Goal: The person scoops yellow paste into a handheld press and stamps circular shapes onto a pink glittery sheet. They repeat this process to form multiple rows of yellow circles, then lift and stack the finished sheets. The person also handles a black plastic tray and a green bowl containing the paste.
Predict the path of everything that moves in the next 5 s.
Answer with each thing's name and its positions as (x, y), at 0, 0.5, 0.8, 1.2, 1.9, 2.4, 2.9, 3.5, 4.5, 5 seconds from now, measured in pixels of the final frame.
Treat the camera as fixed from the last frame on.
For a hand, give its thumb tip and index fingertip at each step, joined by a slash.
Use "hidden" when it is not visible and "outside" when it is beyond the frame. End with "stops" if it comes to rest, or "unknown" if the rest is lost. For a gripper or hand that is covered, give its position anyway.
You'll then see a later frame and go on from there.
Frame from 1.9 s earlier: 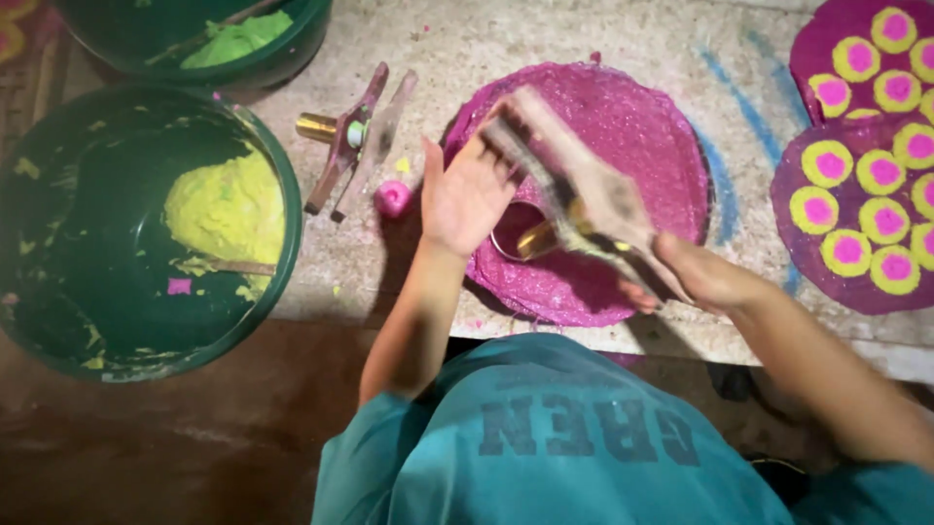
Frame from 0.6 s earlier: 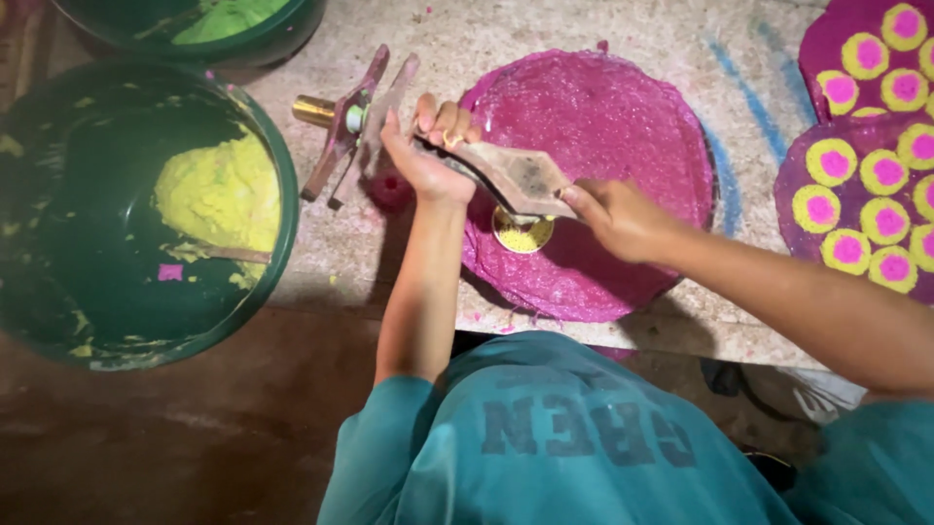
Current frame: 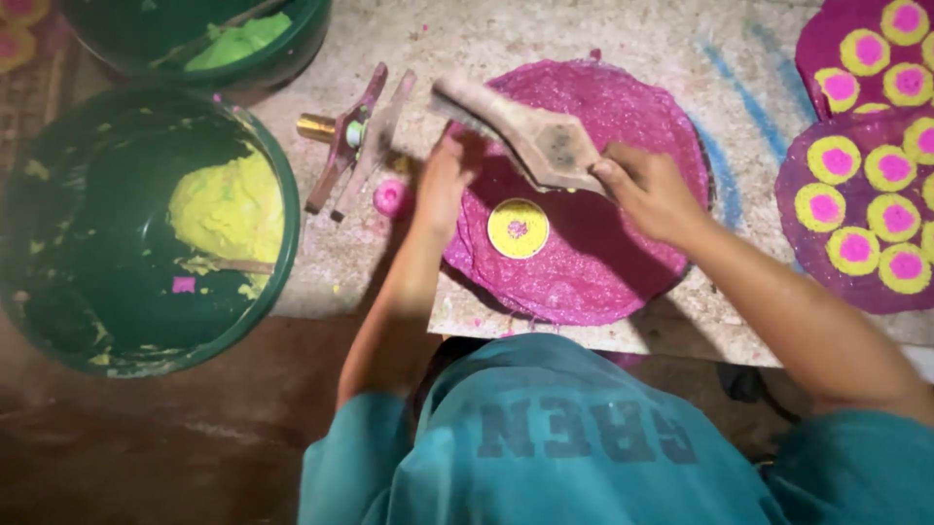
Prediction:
wooden press body with brass barrel: (549, 172) (674, 155) (560, 249) (624, 388) (210, 349) outside outside outside (35, 294) (71, 260)
wooden press plunger with white piston: (558, 146) (718, 146) (590, 290) (679, 399) (184, 285) outside outside outside outside outside
thin white ring: (518, 229) (510, 179) (485, 146) stops
wooden spatula with yellow paste: (233, 265) (233, 265) (233, 265) (233, 265) (233, 265) (209, 268) (211, 259) (256, 279) (120, 241) (167, 219)
left hand: (464, 154)/(466, 129) (529, 227)/(489, 134) (592, 326)/(602, 262) (637, 409)/(649, 383) (221, 390)/(247, 369) outside (5, 318)/outside (17, 312)/outside (76, 283)/(5, 248) (96, 258)/(47, 224)
right hand: (600, 165)/(605, 182) (728, 217)/(678, 206) (669, 333)/(683, 276) (750, 418)/(706, 346) (216, 201)/(174, 211) (204, 284)/(209, 272) (198, 275)/(196, 262) (237, 278)/(248, 275) (133, 252)/(79, 233) (183, 252)/(164, 228)

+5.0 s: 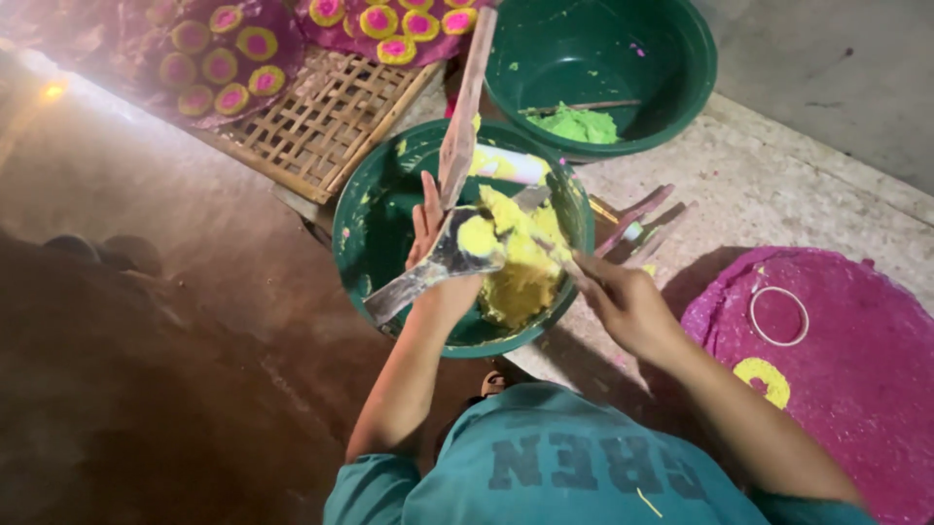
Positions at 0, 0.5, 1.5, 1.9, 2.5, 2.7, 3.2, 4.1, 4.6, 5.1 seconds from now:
wooden press body with brass barrel: (467, 244) (488, 256) (421, 252) (361, 228) (623, 374) (729, 442) (864, 434) outside (841, 415) (839, 353)
wooden press plunger with white piston: (464, 152) (515, 185) (432, 173) (382, 157) (881, 402) outside outside outside outside (908, 351)
thin white ring: (779, 315) (779, 315) (779, 315) (779, 315) (779, 315) (779, 315) (779, 315) (779, 350) (781, 360) (781, 360)
wooden spatula with yellow paste: (547, 248) (539, 249) (482, 242) (509, 289) (548, 269) stops
round tray covered with pink glittery sheet: (825, 379) (825, 379) (825, 379) (825, 379) (825, 379) (825, 379) (825, 379) (836, 378) (877, 382) (877, 382)
left hand: (484, 252)/(471, 209) (499, 265)/(467, 197) (447, 256)/(422, 214) (403, 238)/(394, 207) (648, 413)/(656, 377) (756, 480)/(769, 443) (848, 452)/(891, 390) (766, 374)/(770, 370) (852, 265)/outside (800, 223)/(829, 227)
right hand: (575, 293)/(564, 264) (589, 278)/(572, 263) (533, 281)/(518, 252) (556, 305)/(535, 285) (861, 425)/(867, 323) outside outside/(875, 478) outside outside/(841, 495) outside/(883, 446)

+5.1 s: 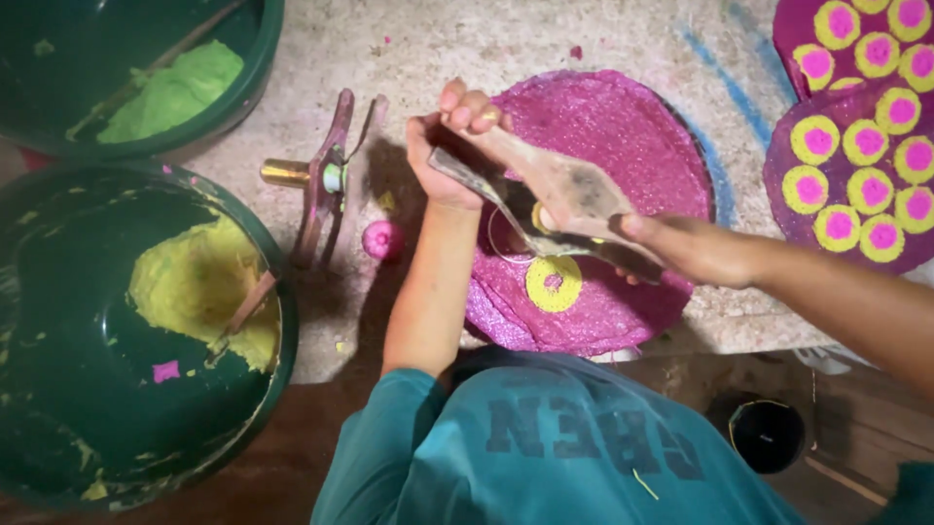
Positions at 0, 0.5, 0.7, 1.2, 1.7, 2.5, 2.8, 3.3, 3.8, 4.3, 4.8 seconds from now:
wooden press body with brass barrel: (531, 225) (536, 206) (524, 202) (565, 209) (734, 217) (748, 240) (726, 254) (740, 251) (562, 279) (518, 247) (517, 231)
wooden press plunger with white piston: (575, 190) (579, 183) (561, 179) (608, 193) (808, 241) (816, 273) (789, 279) (799, 276) (601, 248) (548, 218) (543, 204)
thin white ring: (517, 233) (517, 233) (517, 233) (517, 233) (527, 214) (510, 196) (496, 180) (539, 264) stops
round tray covered with pink glittery sheet: (587, 211) (587, 211) (587, 211) (587, 211) (587, 211) (585, 227) (585, 228) (581, 225) (622, 234) stops
left hand: (417, 124)/(446, 112) (436, 111)/(460, 109) (422, 90)/(444, 99) (489, 139)/(504, 122) (524, 253)/(523, 165) (481, 232)/(493, 212) (469, 190)/(473, 179) (467, 238)/(463, 212) (437, 154)/(521, 132) (384, 145)/(434, 161) (387, 125)/(433, 149)
right hand: (629, 221)/(614, 261) (617, 213)/(625, 246) (600, 211)/(605, 240) (658, 217)/(653, 224) (824, 307)/(710, 262) (817, 329)/(718, 289) (791, 338)/(706, 286) (790, 335)/(711, 293) (644, 263)/(613, 304) (587, 235)/(588, 266) (579, 226)/(579, 231)

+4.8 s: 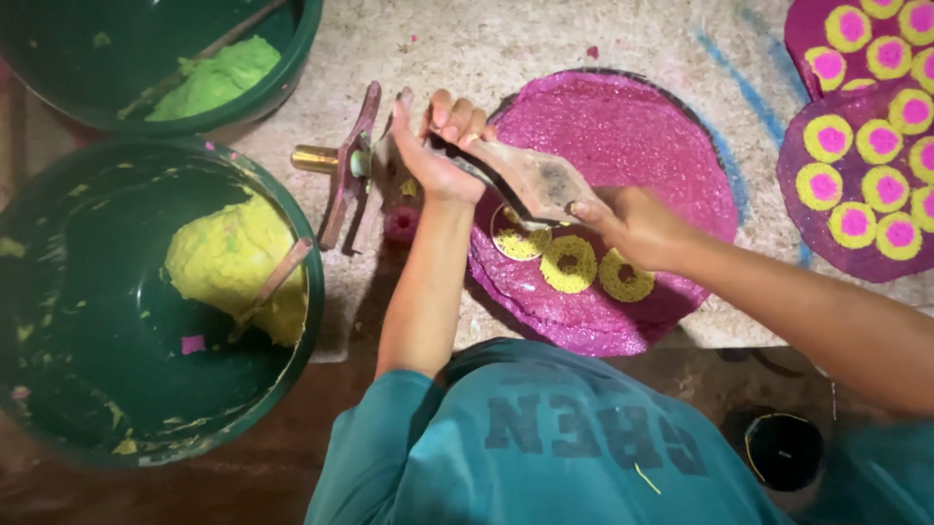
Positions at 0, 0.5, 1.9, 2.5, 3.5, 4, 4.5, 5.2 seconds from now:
wooden press body with brass barrel: (518, 207) (563, 186) (590, 248) (546, 351) (82, 420) (70, 420) (94, 389) (150, 344)
wooden press plunger with white piston: (543, 181) (596, 166) (615, 295) (664, 355) (3, 352) outside (31, 314) (129, 263)
wooden spatula with yellow paste: (276, 281) (276, 281) (276, 281) (276, 281) (230, 256) (284, 273) (259, 292) (189, 311)
left hand: (394, 104)/(437, 127) (470, 118)/(496, 119) (607, 353)/(659, 262) (532, 356)/(530, 324) (106, 364)/outside (92, 369)/(32, 374) (121, 351)/(47, 345) (183, 342)/(115, 301)
right hand: (578, 201)/(582, 212) (633, 188)/(639, 194) (669, 344)/(683, 281) (736, 332)/(679, 316) (222, 262)/(243, 250) (278, 274)/(263, 273) (233, 290)/(210, 290) (193, 326)/(160, 314)

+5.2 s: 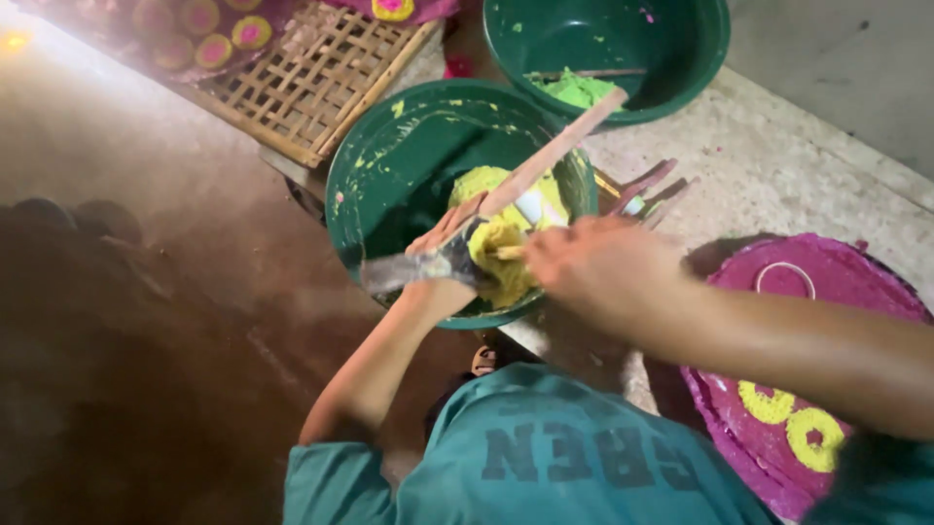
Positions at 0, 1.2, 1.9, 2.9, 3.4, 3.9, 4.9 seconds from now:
wooden press body with brass barrel: (470, 254) (407, 197) (378, 195) (782, 406) outside outside (822, 374)
wooden press plunger with white piston: (511, 193) (421, 117) (424, 104) (875, 443) outside outside (924, 391)
thin white ring: (785, 287) (785, 287) (785, 287) (785, 287) (785, 287) (784, 340) (787, 340)
wooden spatula with yellow paste: (517, 252) (497, 251) (512, 258) stops
round tray covered with pink glittery sheet: (814, 365) (814, 365) (814, 365) (814, 365) (797, 393) (854, 369) (897, 348)
left hand: (485, 268)/(482, 210) (451, 199)/(432, 155) (422, 221)/(424, 191) (810, 456)/(824, 423) (736, 282)/(742, 265) (721, 365)/(759, 347) (828, 259)/(876, 241)
right hand: (575, 277)/(556, 252) (543, 267)/(530, 240) (542, 255)/(541, 201) (864, 496)/outside outside/(907, 496) outside/(931, 475) (922, 450)/(849, 454)

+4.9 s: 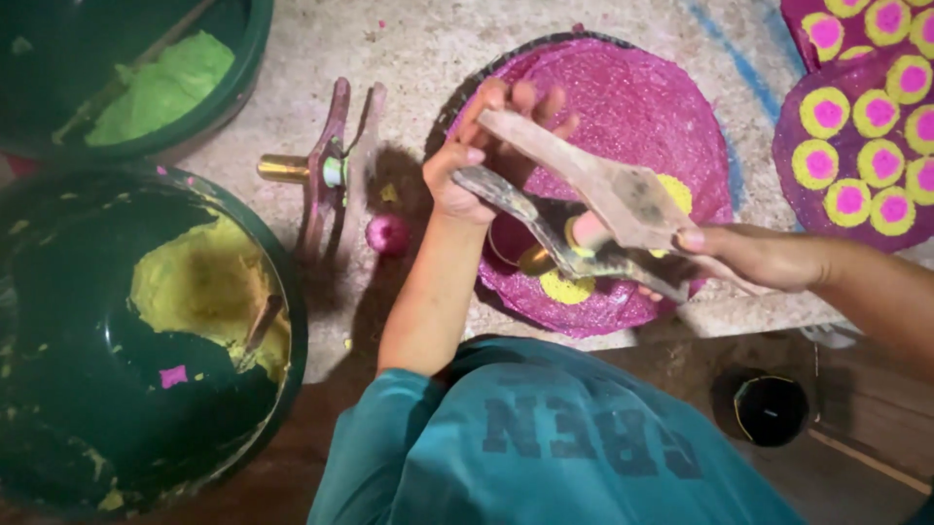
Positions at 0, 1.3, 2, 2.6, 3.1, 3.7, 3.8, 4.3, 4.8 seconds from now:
wooden press body with brass barrel: (562, 245) (518, 231) (654, 181) (600, 184) (514, 160) (497, 142) (497, 148) (520, 122) (618, 97)
wooden press plunger with white piston: (633, 204) (550, 200) (723, 180) (667, 172) (541, 122) (525, 116) (519, 119) (549, 96) (670, 99)
thin white ring: (517, 238) (517, 238) (529, 233) (516, 171) (509, 168) (509, 168) (509, 168) (509, 168) (517, 170)
left hand: (475, 158)/(498, 108) (404, 122)/(439, 127) (522, 274)/(529, 187) (521, 151)/(521, 91) (384, 40)/(424, 58) (372, 25)/(408, 50) (365, 27)/(403, 52) (408, 25)/(445, 29) (524, 203)/(495, 129)
right hand: (667, 243)/(638, 263) (600, 226)/(606, 266) (769, 237)/(677, 225) (702, 214)/(639, 239) (594, 142)/(592, 191) (566, 138)/(569, 155) (562, 144)/(560, 162) (594, 122)/(605, 130) (696, 155)/(635, 164)

